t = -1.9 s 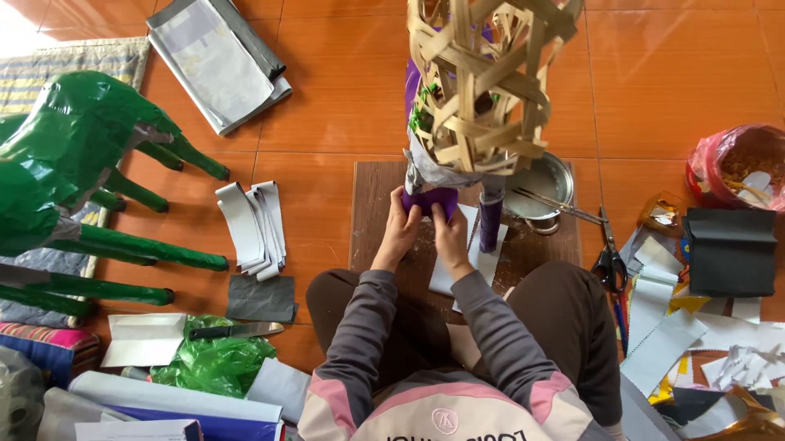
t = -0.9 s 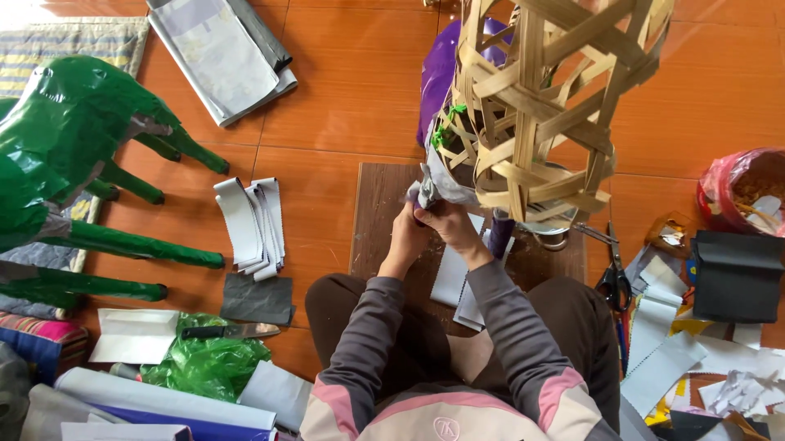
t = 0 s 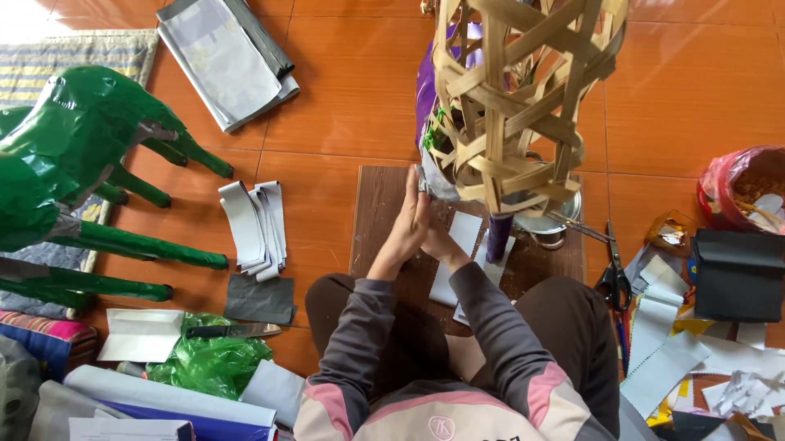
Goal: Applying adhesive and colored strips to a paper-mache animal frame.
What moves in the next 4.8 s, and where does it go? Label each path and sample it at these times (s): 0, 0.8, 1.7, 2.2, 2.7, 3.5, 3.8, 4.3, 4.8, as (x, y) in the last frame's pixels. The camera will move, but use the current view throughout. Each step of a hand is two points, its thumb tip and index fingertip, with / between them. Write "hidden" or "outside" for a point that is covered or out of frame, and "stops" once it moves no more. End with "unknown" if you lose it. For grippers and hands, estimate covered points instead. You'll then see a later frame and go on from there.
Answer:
purple paper strip with white back: (461, 243) (461, 243) (461, 243) (461, 243) (492, 246) (413, 230) (400, 224) (426, 226) (455, 237)
thin glue applicator stick: (574, 227) (574, 227) (574, 227) (547, 206) (541, 220) (499, 290) (445, 243) (467, 241) (470, 234)
left hand: (422, 195)/(416, 168) (424, 217)/(388, 181) (423, 280)/(411, 269) (454, 296)/(435, 293) (432, 284)/(430, 280) (430, 279)/(424, 283) stops
right hand: (404, 227)/(403, 202) (421, 227)/(423, 211) (548, 240)/(542, 229) (571, 237)/(567, 232) (536, 261)/(540, 252) (522, 309)/(513, 307) (476, 277)/(470, 264) (487, 281)/(483, 263) (489, 276)/(479, 256)

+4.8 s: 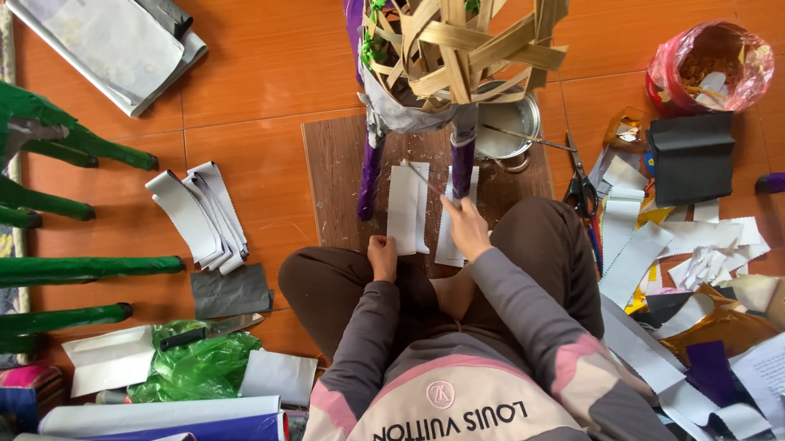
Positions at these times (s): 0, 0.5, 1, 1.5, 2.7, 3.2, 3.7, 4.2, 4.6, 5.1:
purple paper strip with white back: (404, 209) (416, 218) (427, 238) (436, 235) (481, 192) (497, 169) (476, 150) (470, 178) (459, 178) (453, 221)
thin glue applicator stick: (426, 181) (440, 193) (451, 228) (448, 261) (505, 161) stops
left hand: (391, 234)/(387, 238) (391, 233)/(387, 237) (391, 209)/(394, 209) (390, 198)/(399, 189) (404, 205)/(429, 205) (434, 174)/(408, 147) (441, 166)/(420, 154) (407, 156)/(415, 145) (410, 173)/(399, 147) (407, 197)/(406, 190)
right hand: (454, 217)/(440, 199) (457, 224)/(446, 202) (471, 243)/(466, 229) (474, 276)/(463, 262) (465, 173)/(450, 170) (449, 148)/(438, 141) (431, 139)/(424, 142) (408, 175)/(421, 132) (409, 167)/(412, 140) (414, 183)/(439, 158)

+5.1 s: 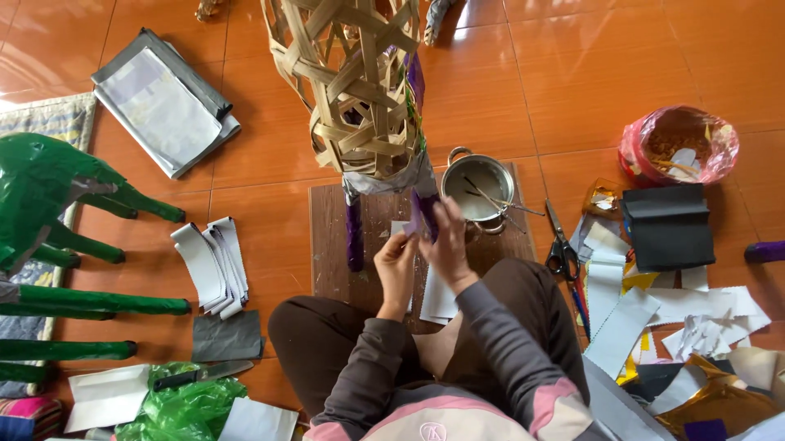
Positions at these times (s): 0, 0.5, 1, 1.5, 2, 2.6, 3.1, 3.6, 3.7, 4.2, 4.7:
woven bamboo animal frame with purple legs: (364, 110) (364, 110) (364, 110) (371, 117) (390, 121) (400, 115) (406, 120) (408, 136) (410, 138) (421, 151) (426, 148)
purple paper strip with white back: (420, 217) (436, 210) (435, 203) (431, 204) hidden hidden hidden hidden hidden hidden hidden
left hand: (414, 238)/(414, 232) (441, 209)/(425, 192) (452, 201)/(437, 191) (428, 205)/(437, 198) (384, 244)/(363, 235) (381, 233)/(367, 217) (379, 231)/(366, 216) (378, 241)/(343, 213) (369, 257)/(341, 230) (371, 285)/(365, 274) (384, 257)/(359, 234)
right hand: (419, 224)/(439, 202) (452, 212)/(451, 203) (450, 191)/(449, 190) (413, 203)/(427, 183) (417, 193)/(430, 180) (420, 186)/(429, 168) (423, 187)/(433, 175) (450, 241)/(470, 217) (452, 262)/(460, 247) (447, 284)/(452, 285) (451, 114)/(452, 102)

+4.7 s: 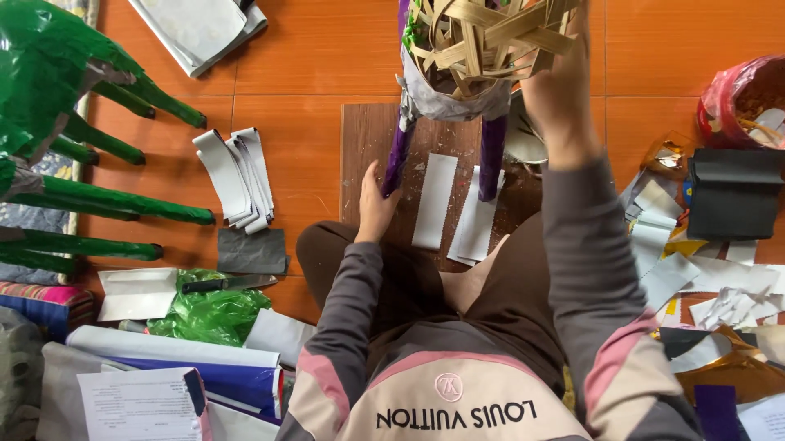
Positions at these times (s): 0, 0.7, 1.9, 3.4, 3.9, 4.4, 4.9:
woven bamboo animal frame with purple legs: (464, 61) (467, 52) (431, 52) stops
white-backed paper strip: (434, 201) (434, 201) (434, 201) (416, 193) (419, 197) (425, 194) (408, 188)
thin glue applicator stick: (541, 148) (541, 148) (541, 148) (479, 231) (437, 220) (477, 184) (534, 132)
left hand: (399, 189)/(374, 160) (412, 142)/(401, 121) (424, 229)/(404, 216) (415, 232)/(422, 220) (416, 232)/(425, 225) (421, 224)/(429, 220) (374, 148)/(358, 119)
right hand: (526, 13)/outside (506, 9)/(503, 9) (503, 173)/(508, 161) (504, 239)/(493, 237) (458, 232)/(451, 219) (509, 255)/(501, 246) (473, 136)/(496, 95)

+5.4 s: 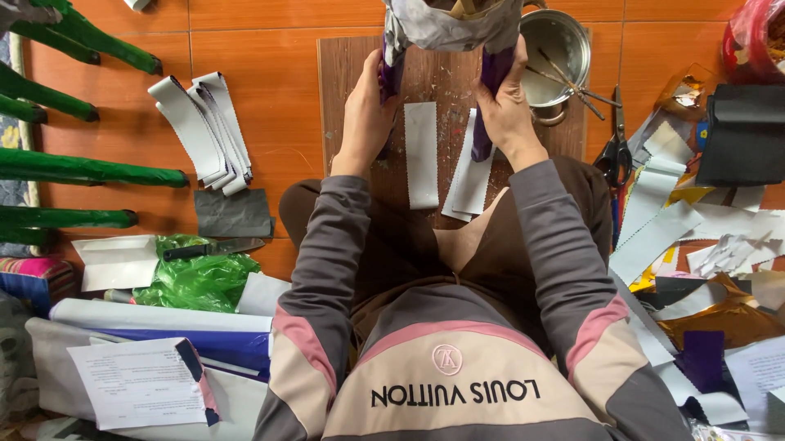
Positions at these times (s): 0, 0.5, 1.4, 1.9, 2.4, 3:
woven bamboo animal frame with purple legs: (451, 25) outside outside outside (486, 0) outside
left hand: (395, 95)/(378, 49) (413, 70)/(411, 35) outside outside outside (400, 101)/(376, 48)
right hand: (474, 80)/(522, 37) (482, 82)/(532, 32) (472, 83)/(512, 34) (468, 83)/(507, 35) (470, 89)/(502, 47) (471, 101)/(509, 52)

